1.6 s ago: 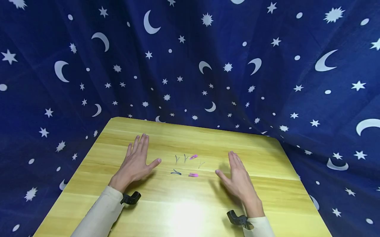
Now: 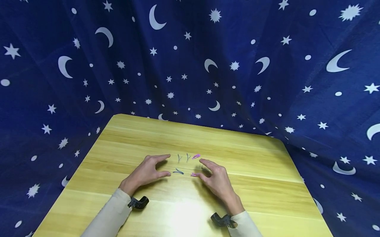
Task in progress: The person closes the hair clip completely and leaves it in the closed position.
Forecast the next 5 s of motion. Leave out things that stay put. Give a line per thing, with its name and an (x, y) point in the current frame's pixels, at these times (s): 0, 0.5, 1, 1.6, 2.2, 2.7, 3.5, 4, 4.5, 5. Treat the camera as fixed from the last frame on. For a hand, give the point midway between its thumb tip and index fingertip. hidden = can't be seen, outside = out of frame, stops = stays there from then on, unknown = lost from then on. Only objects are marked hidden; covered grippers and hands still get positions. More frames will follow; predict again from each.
left hand: (173, 166) (177, 170) (179, 171) (179, 172) (180, 172) (181, 171) stops
right hand: (202, 169) (194, 173) (188, 176) (185, 175) (186, 175) (188, 174) stops

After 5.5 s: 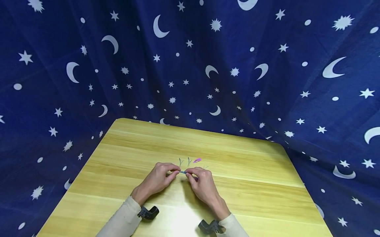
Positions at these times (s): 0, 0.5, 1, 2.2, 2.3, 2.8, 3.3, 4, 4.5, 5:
blue snap hair clip: (183, 172) (183, 172) (182, 173) (182, 174) (182, 174) (181, 173) (180, 173) (177, 174) (174, 176) (171, 178)
left hand: (183, 173) (183, 174) (183, 175) (184, 174) (183, 175) (182, 174) (181, 175) (178, 175) (175, 177) (171, 179)
right hand: (189, 175) (188, 176) (188, 177) (188, 177) (188, 177) (187, 176) (186, 175) (183, 177) (180, 180) (177, 182)

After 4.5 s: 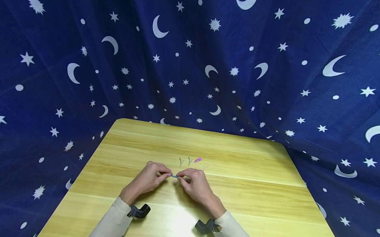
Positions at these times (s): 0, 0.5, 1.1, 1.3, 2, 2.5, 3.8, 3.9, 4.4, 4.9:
blue snap hair clip: (174, 176) (171, 178) (168, 182) (167, 182) (164, 187) (164, 187) (168, 185) (168, 185) (168, 185) hidden
left hand: (175, 177) (171, 179) (169, 183) (168, 184) (166, 188) (165, 189) (170, 179) (172, 177) (181, 175) (192, 177)
right hand: (180, 180) (177, 182) (173, 186) (172, 187) (170, 191) (170, 191) (178, 181) (180, 180) (194, 177) (202, 179)

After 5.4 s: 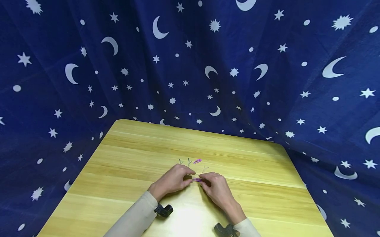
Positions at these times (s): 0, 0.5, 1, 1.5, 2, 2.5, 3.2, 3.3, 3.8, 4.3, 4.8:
pink snap hair clip: (197, 180) (197, 180) (196, 182) (195, 181) (195, 178) (193, 174) stops

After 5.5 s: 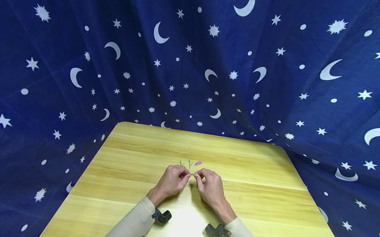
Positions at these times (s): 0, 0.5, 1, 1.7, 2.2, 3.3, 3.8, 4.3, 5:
pink snap hair clip: (192, 174) (192, 174) (191, 174) (189, 175) (185, 178) (177, 186) (173, 188) (168, 191) (163, 195)
left hand: (193, 178) (193, 178) (193, 177) (190, 179) (186, 181) (178, 189) (174, 190) (169, 193) (163, 199)
right hand: (199, 178) (198, 177) (198, 177) (195, 178) (191, 182) (183, 191) (180, 192) (174, 196) (169, 200)

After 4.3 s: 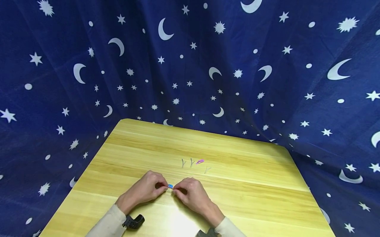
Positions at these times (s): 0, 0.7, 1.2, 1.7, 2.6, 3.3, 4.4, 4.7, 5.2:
left hand: (171, 191) (165, 197) (165, 197) (167, 189) (180, 172) (186, 166) (187, 168) (185, 168) (183, 165)
right hand: (176, 194) (171, 198) (171, 198) (174, 195) (188, 181) (193, 166) (187, 162) stops

